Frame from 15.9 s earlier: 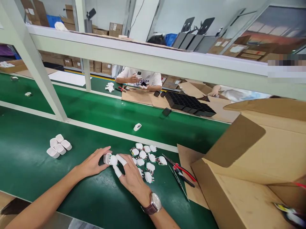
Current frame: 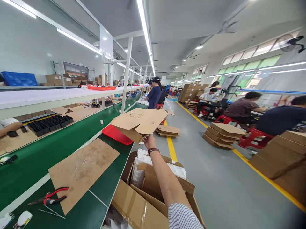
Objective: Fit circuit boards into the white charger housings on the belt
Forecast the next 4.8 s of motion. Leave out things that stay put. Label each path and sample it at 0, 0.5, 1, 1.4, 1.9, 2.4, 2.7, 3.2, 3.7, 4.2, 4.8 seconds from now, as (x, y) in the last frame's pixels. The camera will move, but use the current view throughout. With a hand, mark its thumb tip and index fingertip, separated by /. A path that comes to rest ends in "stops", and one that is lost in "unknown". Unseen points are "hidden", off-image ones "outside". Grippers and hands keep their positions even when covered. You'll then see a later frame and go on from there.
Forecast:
shallow cardboard box with lid: (139, 124) (123, 130) stops
right hand: (147, 130)/(146, 131) (138, 129)/(138, 129) (68, 151)/(71, 144) outside outside (28, 205)/(30, 201) (39, 214)/(27, 209) outside outside/(7, 228) outside outside

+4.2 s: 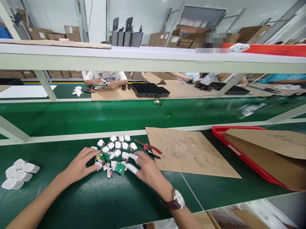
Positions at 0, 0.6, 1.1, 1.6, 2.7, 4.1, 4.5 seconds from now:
circuit board with white cap: (120, 168) (126, 180) hidden hidden hidden hidden hidden
circuit board with white cap: (99, 165) (98, 183) (96, 180) stops
circuit board with white cap: hidden hidden hidden (113, 173) (127, 181) hidden hidden
left hand: (98, 163)/(101, 152) (102, 183)/(103, 174) (108, 159)/(111, 153) (96, 149)/(94, 147) (87, 144)/(87, 143) (88, 166)/(89, 160) (84, 172)/(86, 164)
right hand: (130, 165)/(129, 157) (129, 184)/(127, 179) (111, 180)/(117, 172) (114, 178)/(111, 167) (129, 169)/(127, 164) unknown

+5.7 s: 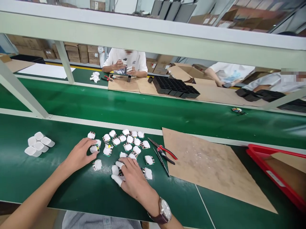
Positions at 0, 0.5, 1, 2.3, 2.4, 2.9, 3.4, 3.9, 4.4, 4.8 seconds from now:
circuit board with white cap: hidden hidden (58, 105) (58, 105) (58, 105) (69, 108) (91, 144) (85, 145) (78, 153) (66, 147)
white charger housing: hidden hidden hidden hidden hidden hidden (55, 153) (67, 156) (74, 151) (71, 150)
left hand: (96, 151)/(98, 143) (97, 168)/(101, 136) (118, 153)/(123, 143) (106, 136)/(108, 129) (104, 134)/(105, 128) (80, 106)/(77, 107) (90, 144)/(94, 132) (70, 154)/(75, 150) (78, 160)/(80, 141) (78, 157)/(78, 143)
right hand: (117, 171)/(116, 166) (119, 141)/(116, 135) (137, 140)/(136, 133) (127, 181)/(141, 156) (127, 177)/(140, 156) (140, 180)/(153, 164) (113, 165)/(110, 164) (94, 149)/(92, 148) (95, 154)/(87, 153) (88, 152)/(81, 146)

